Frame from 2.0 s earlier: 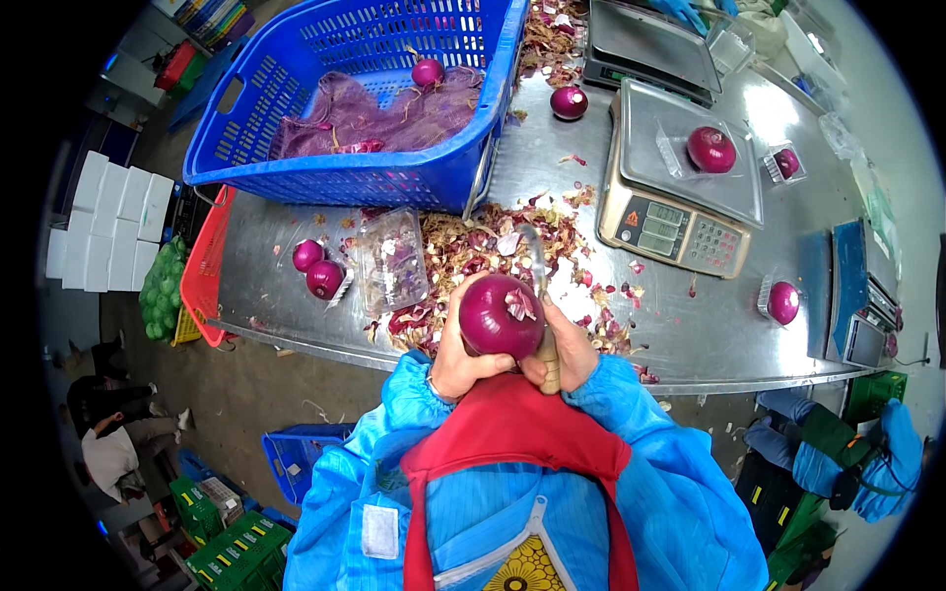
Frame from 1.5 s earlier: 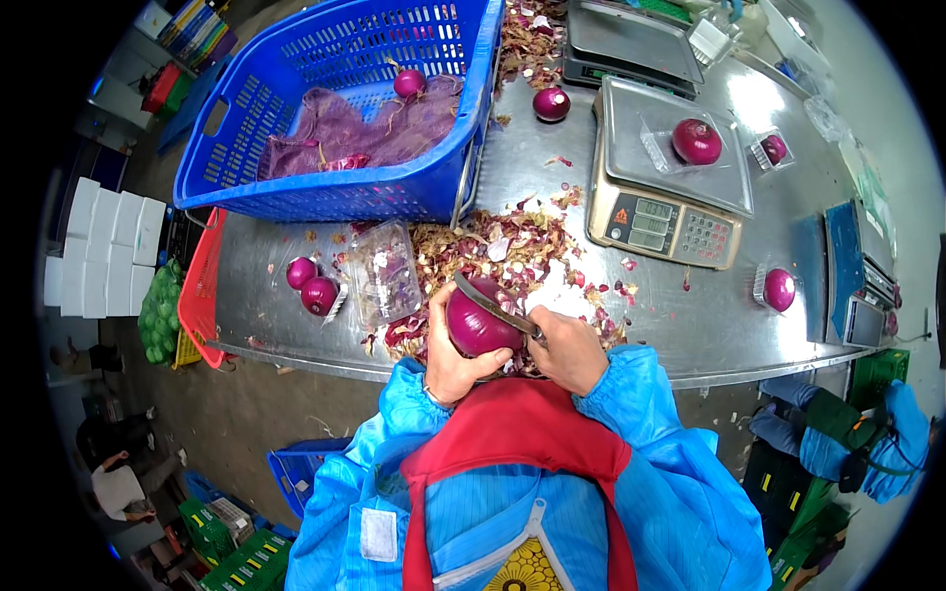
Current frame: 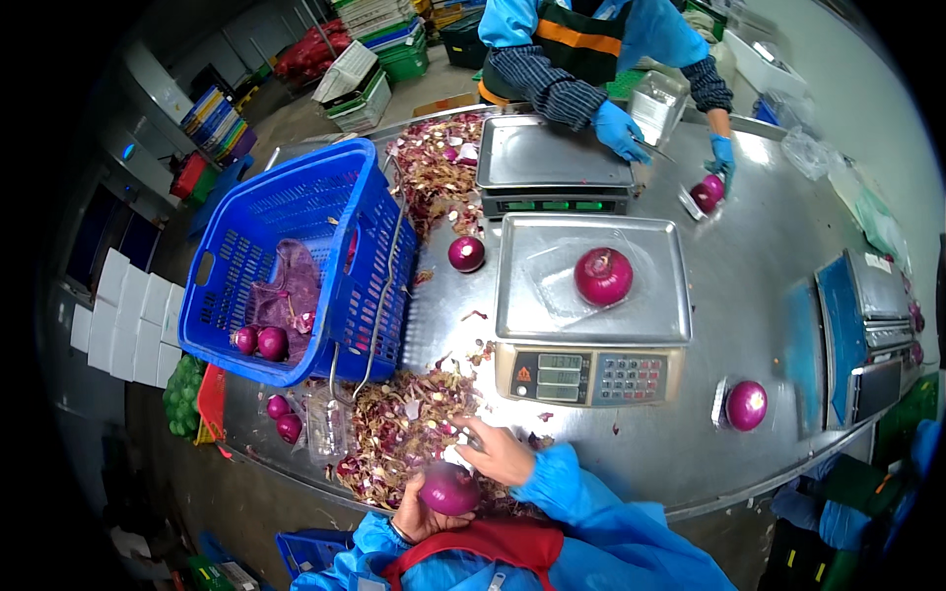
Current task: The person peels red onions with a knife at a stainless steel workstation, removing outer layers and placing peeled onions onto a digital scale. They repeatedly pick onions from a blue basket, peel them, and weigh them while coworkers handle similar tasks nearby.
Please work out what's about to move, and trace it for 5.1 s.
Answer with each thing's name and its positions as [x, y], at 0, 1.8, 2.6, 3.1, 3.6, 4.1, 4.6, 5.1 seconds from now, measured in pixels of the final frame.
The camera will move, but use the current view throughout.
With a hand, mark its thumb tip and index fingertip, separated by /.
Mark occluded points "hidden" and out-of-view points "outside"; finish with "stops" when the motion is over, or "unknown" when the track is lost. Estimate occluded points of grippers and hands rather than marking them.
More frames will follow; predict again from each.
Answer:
curved knife with wooden handle: [470, 439] [515, 481] [530, 474] [523, 471] [529, 471] [530, 468] [536, 474] [569, 478]
large red onion: [448, 489] [473, 500] [469, 497] [479, 498] [483, 495] [484, 495] [487, 494] [519, 488]
left hand: [415, 469]/[462, 477] [487, 521]/[467, 477] [479, 515]/[459, 467] [469, 507]/[473, 468] [472, 496]/[476, 471] [477, 497]/[476, 471] [481, 504]/[480, 468] [517, 504]/[514, 460]
right hand: [457, 446]/[457, 420] [504, 509]/[504, 506] [510, 491]/[503, 469] [504, 490]/[499, 475] [510, 484]/[505, 473] [511, 484]/[506, 474] [515, 486]/[509, 472] [550, 485]/[538, 468]

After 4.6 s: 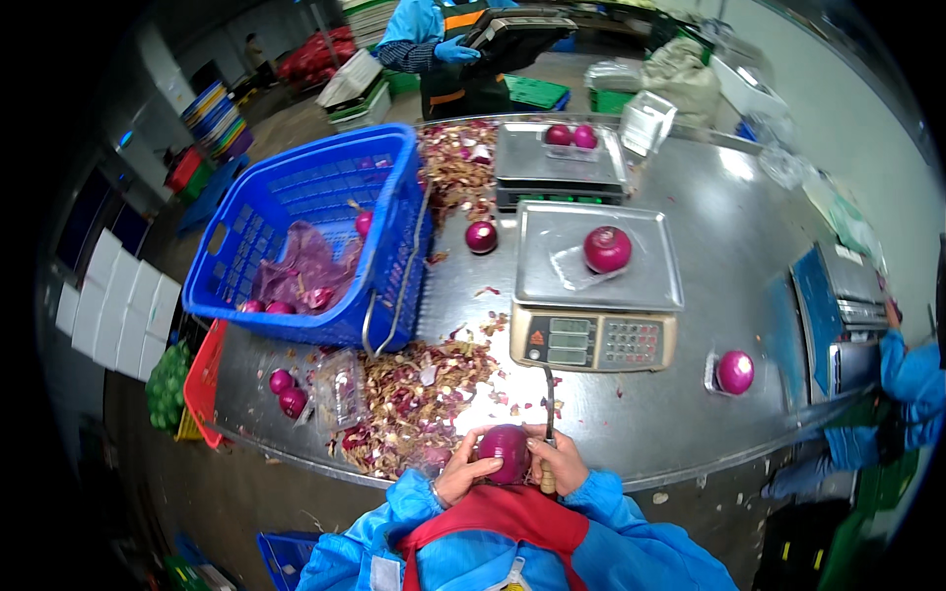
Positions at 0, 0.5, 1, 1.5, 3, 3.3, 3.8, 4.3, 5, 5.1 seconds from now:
curved knife with wooden handle: [550, 431] [583, 431] [573, 432] [575, 433] [580, 423] [575, 428] [576, 436] [575, 439] [593, 437] [592, 438]
large red onion: [504, 454] [538, 443] [530, 444] [530, 446] [513, 423] [509, 423] [502, 424] [508, 420] [574, 250] [573, 251]
left hand: [500, 460]/[496, 428] [536, 456]/[530, 417] [528, 452]/[524, 419] [529, 451]/[528, 417] [522, 426]/[503, 397] [519, 427]/[501, 399] [495, 428]/[484, 402] [498, 420]/[490, 390] [582, 264]/[550, 232] [580, 264]/[548, 232]
right hand: [532, 442]/[523, 433] [567, 435]/[552, 425] [556, 436]/[543, 430] [558, 437]/[546, 432] [558, 436]/[551, 420] [551, 441]/[544, 426] [557, 437]/[552, 430] [558, 440]/[553, 436] [577, 435]/[570, 432] [575, 435]/[569, 432]

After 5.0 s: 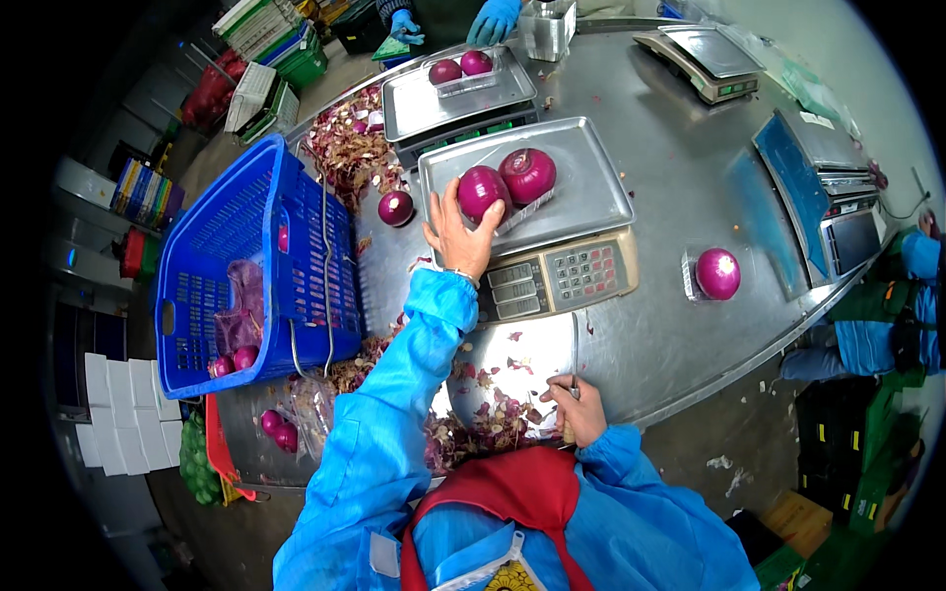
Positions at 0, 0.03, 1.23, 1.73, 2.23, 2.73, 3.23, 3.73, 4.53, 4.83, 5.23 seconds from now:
curved knife with wooden handle: [573, 384] [573, 386] [621, 266] [573, 179] [698, 380] [721, 392] [569, 383] [682, 464] [560, 407] [531, 412] [527, 416]
large red onion: [482, 194] [481, 195] [486, 197] [482, 207] [625, 351] [723, 330] stops
large dark red onion: [528, 174] [528, 174] [528, 174] [530, 179] [669, 350] [752, 332] stops
clear plastic tray: [510, 199] [510, 199] [510, 199] [509, 204] [644, 357] [731, 331] stops
left hand: [498, 205]/[454, 181] [496, 206]/[451, 182] [428, 239]/[414, 224] [459, 189]/[470, 188] [630, 352]/[605, 328] [631, 360]/[626, 332] [480, 411]/[487, 392] [450, 418]/[463, 400] [354, 421]/[349, 384] [188, 394]/[177, 372] [236, 267]/[235, 251]
right hand: [555, 388]/[549, 385] [553, 389]/[548, 385] [600, 266]/[590, 259] [552, 179]/[549, 174] [683, 370]/[686, 354] [716, 384]/[724, 376] [554, 388]/[553, 379] [701, 451]/[695, 445] [538, 414]/[536, 413] [512, 425]/[512, 423] [510, 424]/[507, 422]

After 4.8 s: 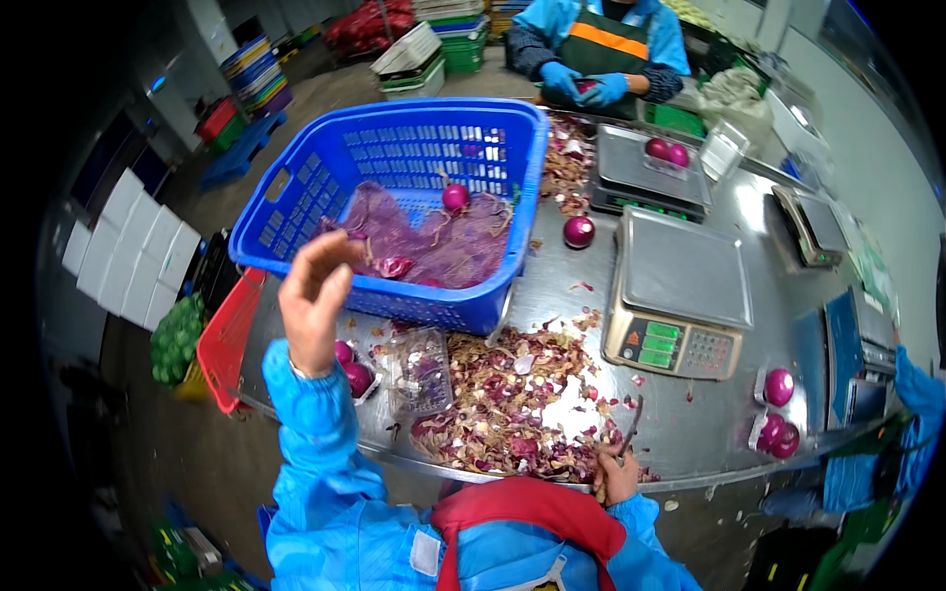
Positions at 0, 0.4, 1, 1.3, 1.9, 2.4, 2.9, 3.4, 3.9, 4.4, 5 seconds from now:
curved knife with wooden handle: [624, 446] [623, 448] [625, 442] [599, 429] [590, 392] [632, 413] [579, 425] [561, 422] [602, 418] [607, 421] [598, 436]
bright red onion: [455, 197] [455, 197] [453, 194] [423, 162] [541, 362] [575, 421] [549, 423] [540, 423] [543, 419] [542, 403] [534, 413]
left hand: [349, 270]/[344, 236] [420, 186]/[417, 171] [468, 200]/[450, 194] [431, 158]/[428, 159] [519, 343]/[533, 335] [577, 440]/[574, 392] [562, 441]/[549, 394] [557, 449]/[540, 394] [553, 447]/[535, 376] [550, 427]/[537, 378] [544, 444]/[537, 387]
right hand: [603, 454]/[601, 452] [604, 452]/[600, 449] [603, 446]/[598, 446] [590, 430]/[585, 430] [571, 395]/[589, 358] [606, 409]/[598, 403] [580, 442]/[589, 441] [569, 440]/[578, 434] [579, 427]/[575, 409] [579, 427]/[580, 419] [594, 441]/[594, 436]

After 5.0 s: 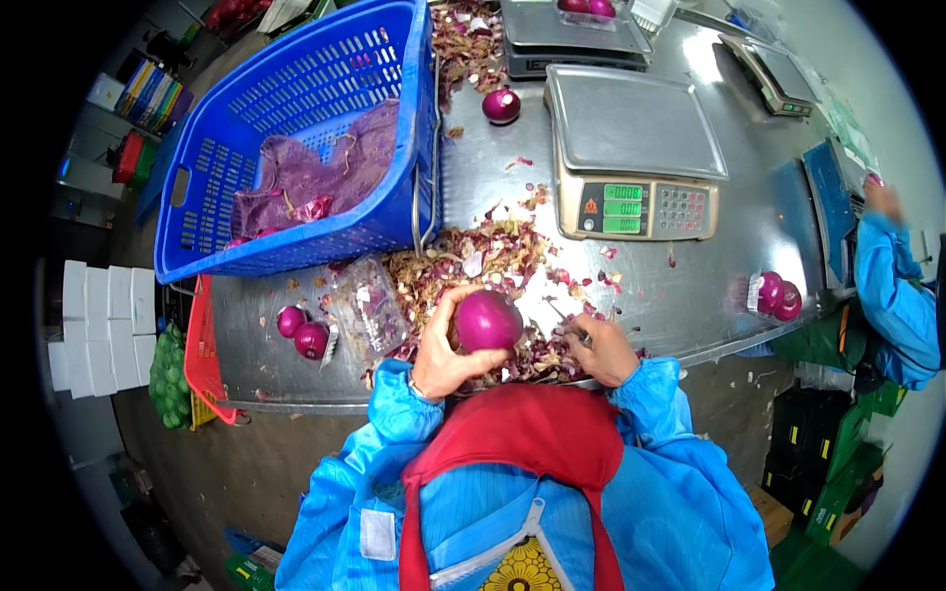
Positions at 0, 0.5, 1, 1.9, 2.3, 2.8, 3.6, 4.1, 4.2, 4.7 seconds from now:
curved knife with wooden handle: [573, 327] [560, 293] [527, 303] [567, 313] [565, 336] [564, 323] [592, 329] [691, 346] [697, 348] [689, 322]
bright red onion: [486, 322] [515, 311] [508, 331] [540, 337] [532, 344] [530, 344] [556, 344] [661, 348] [667, 349] [659, 328]
clear tray with two red onions: [305, 332] [305, 332] [305, 332] [318, 332] [320, 354] [320, 349] [394, 375] [612, 116] [624, 112] [647, 122]
left hand: [506, 356]/[482, 291] [504, 302]/[515, 292] [475, 308]/[496, 302] [300, 349]/[302, 345] [292, 378]/[294, 375] [294, 363]/[304, 355] [362, 337]/[399, 332] [594, 78]/[596, 96] [615, 76]/[607, 91] [604, 31]/[603, 28]
right hand: [570, 334]/[569, 328] [534, 331]/[540, 272] [507, 347]/[510, 292] [558, 334]/[544, 307] [551, 341]/[538, 314] [551, 341]/[537, 316] [580, 339]/[564, 317] [679, 355]/[668, 331] [687, 356]/[675, 334] [680, 330]/[664, 311]

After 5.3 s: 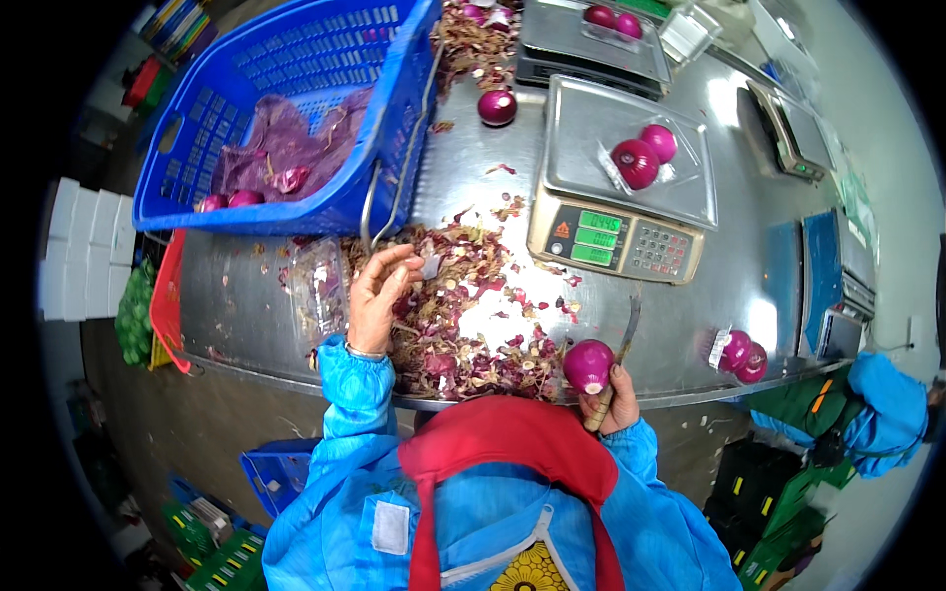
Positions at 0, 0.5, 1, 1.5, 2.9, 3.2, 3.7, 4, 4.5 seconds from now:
curved knife with wooden handle: [618, 363] [581, 386] [582, 383] [642, 367] [683, 335] [684, 331] [674, 329] [693, 347] [715, 400]
bright red onion: [588, 365] [556, 380] [562, 371] [611, 369] [656, 332] [658, 328] [647, 329] [672, 343] [694, 395]
clear tray with two red onions: [645, 155] [645, 155] [645, 155] [645, 155] [643, 154] [633, 150] [624, 146] [671, 161] [744, 295]
left hand: [406, 268]/[408, 248] [401, 319]/[410, 297] [375, 317]/[386, 292] [484, 236]/[489, 202] [635, 182]/[643, 130] [624, 159]/[640, 107] [621, 171]/[643, 122] [670, 186]/[683, 140] [740, 313]/[762, 283]
right hand: [616, 367]/[598, 354] [588, 380]/[562, 370] [592, 374]/[568, 365] [631, 371]/[623, 353] [678, 333]/[663, 321] [681, 329]/[664, 316] [665, 329]/[654, 318] [689, 346]/[677, 333] [710, 398]/[702, 384]

